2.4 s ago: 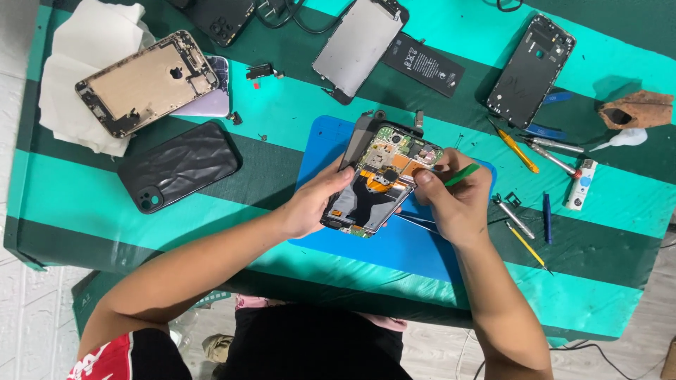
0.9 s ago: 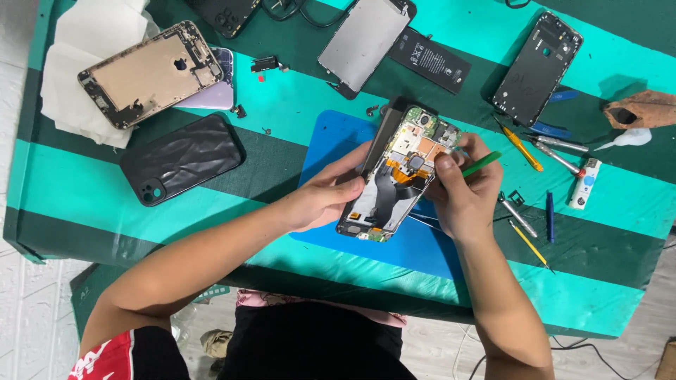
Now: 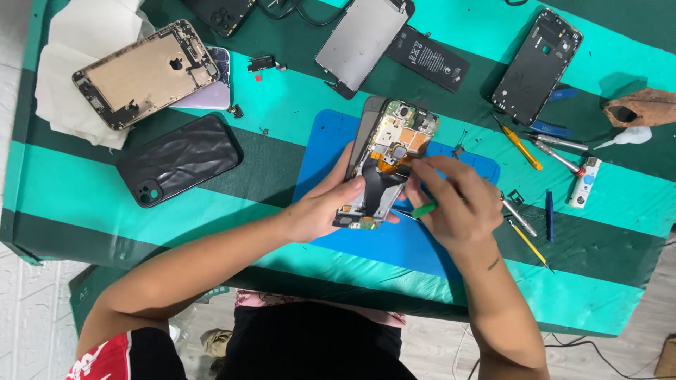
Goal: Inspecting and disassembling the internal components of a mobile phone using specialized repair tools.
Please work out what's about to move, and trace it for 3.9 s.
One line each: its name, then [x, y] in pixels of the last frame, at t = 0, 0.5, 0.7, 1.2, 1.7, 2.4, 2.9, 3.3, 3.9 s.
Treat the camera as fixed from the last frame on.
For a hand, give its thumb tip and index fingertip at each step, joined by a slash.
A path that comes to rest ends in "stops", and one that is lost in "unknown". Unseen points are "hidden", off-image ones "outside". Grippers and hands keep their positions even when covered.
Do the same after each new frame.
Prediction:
opened phone with exposed circuit board: [384, 167] [388, 170] [388, 171] [387, 185] [390, 182] [354, 176] [344, 180] stops
green plastic pry tool: [433, 207] [432, 207] [430, 210] [460, 223] [503, 189] [490, 146] [510, 159] stops
black precision screwdriver: hidden hidden hidden hidden [455, 194] [455, 194] [445, 178] [403, 156] [394, 157]
left hand: [365, 188]/[365, 139] [372, 197]/[370, 146] [369, 203]/[369, 151] [345, 204]/[351, 162] [363, 203]/[387, 148] [341, 191]/[342, 152] [329, 191]/[316, 152] [350, 172]/[355, 156] [348, 169]/[353, 154]
right hand: [409, 172]/[410, 168] [407, 181]/[411, 176] [407, 187]/[411, 179] [415, 210]/[408, 206] [497, 190]/[478, 157] [482, 178]/[492, 158] [454, 186]/[449, 174] [401, 166]/[405, 159] [392, 170]/[397, 161]

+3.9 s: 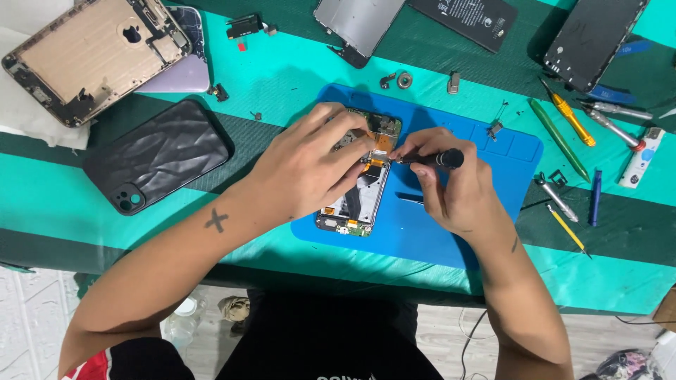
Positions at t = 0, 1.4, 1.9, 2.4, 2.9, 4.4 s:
black precision screwdriver: [428, 158] [407, 173] [418, 179] [418, 160] [439, 156] hidden
left hand: [363, 162]/[370, 145] [397, 173]/[418, 162] [407, 183]/[432, 141] [417, 177]/[434, 122] [377, 156]/[385, 149] [389, 157]/[392, 157]
right hand: [420, 167]/[426, 155] [399, 207]/[406, 158] [425, 172]/[408, 161] [405, 177]/[405, 159] [447, 160]/[432, 151] [480, 212]/[480, 181]

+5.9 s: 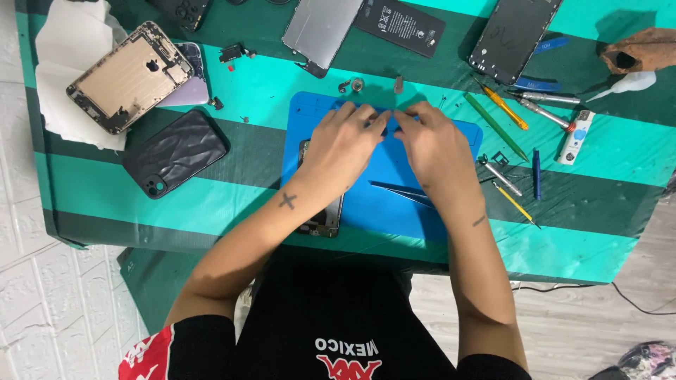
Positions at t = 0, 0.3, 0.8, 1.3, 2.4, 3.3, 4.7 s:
left hand: [374, 131]/[384, 124] [376, 122]/[383, 125] [385, 118]/[385, 138] [348, 111]/[353, 115] [305, 104]/[308, 101] [296, 104]/[305, 110] [326, 101]/[334, 99]
right hand: [397, 135]/[396, 117] [402, 126]/[400, 127] [413, 134]/[412, 129] [406, 128]/[412, 130] [338, 105]/[334, 104] [408, 126]/[407, 130] [414, 116]/[412, 111]

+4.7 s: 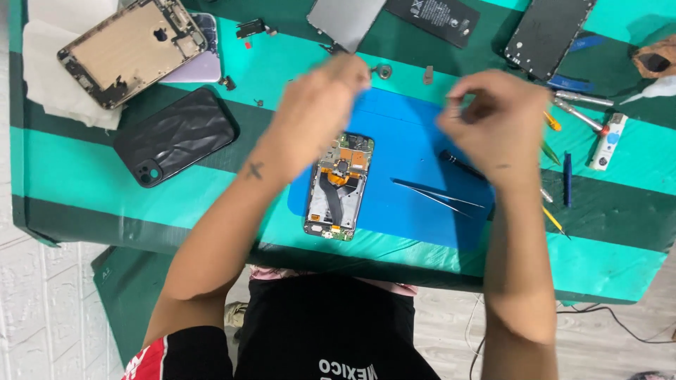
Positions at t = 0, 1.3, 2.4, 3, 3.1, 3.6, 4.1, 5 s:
small silver metal bracket: [428, 75] [429, 73] [352, 94] [358, 93] [359, 89] [363, 92] [494, 112] [508, 136]
left hand: [352, 88]/[363, 84] [316, 97]/[314, 103] [322, 63]/[314, 68] [324, 65]/[315, 72] [325, 65]/[317, 73] [334, 78]/[328, 83] [385, 117]/[388, 116] [465, 101]/[462, 98]
right hand: [450, 106]/[450, 99] [437, 81]/[427, 58] [355, 103]/[366, 105] [364, 102]/[368, 107] [366, 97]/[366, 100] [374, 95]/[374, 100] [496, 115]/[515, 113] [523, 139]/[522, 140]

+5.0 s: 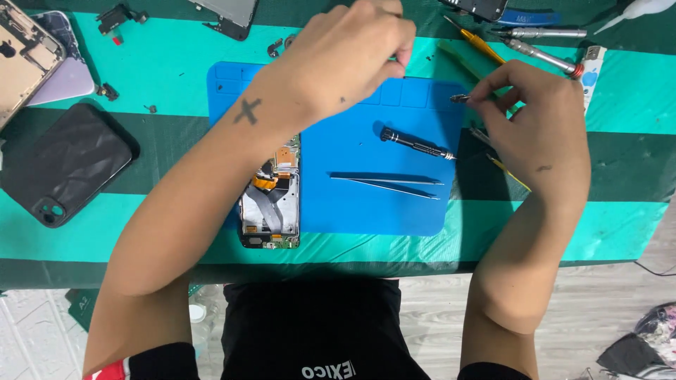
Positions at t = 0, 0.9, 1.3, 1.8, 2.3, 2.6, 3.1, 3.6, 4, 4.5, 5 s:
black precision screwdriver: [417, 144] [417, 144] [417, 144] [417, 144] [417, 144] [417, 144] [417, 144] [465, 137] [537, 157] [493, 156] [326, 144]
small silver metal bracket: [459, 98] [407, 111] [400, 97] [394, 3] hidden hidden hidden hidden hidden hidden hidden
small flex cable part with thin stem: [407, 69] [243, 67] [161, 67] stops
right hand: [478, 100]/[476, 102] [419, 113]/[423, 108] [411, 98]/[416, 93] outside outside [405, 172]/[405, 148] [391, 193]/[393, 169] [455, 138]/[457, 127] [547, 152]/[545, 140] [492, 152]/[500, 146] [302, 159]/[308, 149]

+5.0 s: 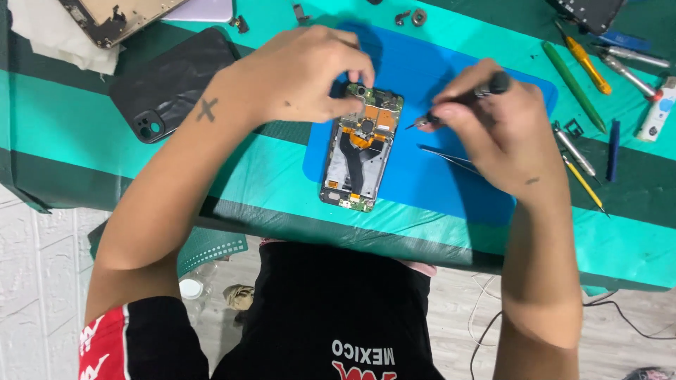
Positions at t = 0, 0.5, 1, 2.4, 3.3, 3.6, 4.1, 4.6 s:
opened phone with exposed circuit board: [361, 148] [359, 152] [359, 149] [354, 140] [351, 137] [357, 144] stops
black precision screwdriver: [463, 99] [415, 117] [407, 125] [392, 121] [401, 118] [417, 107] [403, 109] [393, 123]
left hand: [363, 105]/[364, 88] [359, 146]/[369, 121] [362, 146]/[373, 120] [386, 145]/[385, 129] [381, 148]/[392, 105] [365, 136]/[381, 123] [368, 134]/[374, 121] [370, 132]/[376, 124]
right hand: [444, 106]/[445, 101] [392, 131]/[400, 116] [382, 138]/[391, 119] [368, 151]/[366, 121] [388, 127]/[392, 101] [406, 116]/[415, 85] [395, 117]/[400, 91] [375, 138]/[377, 113]

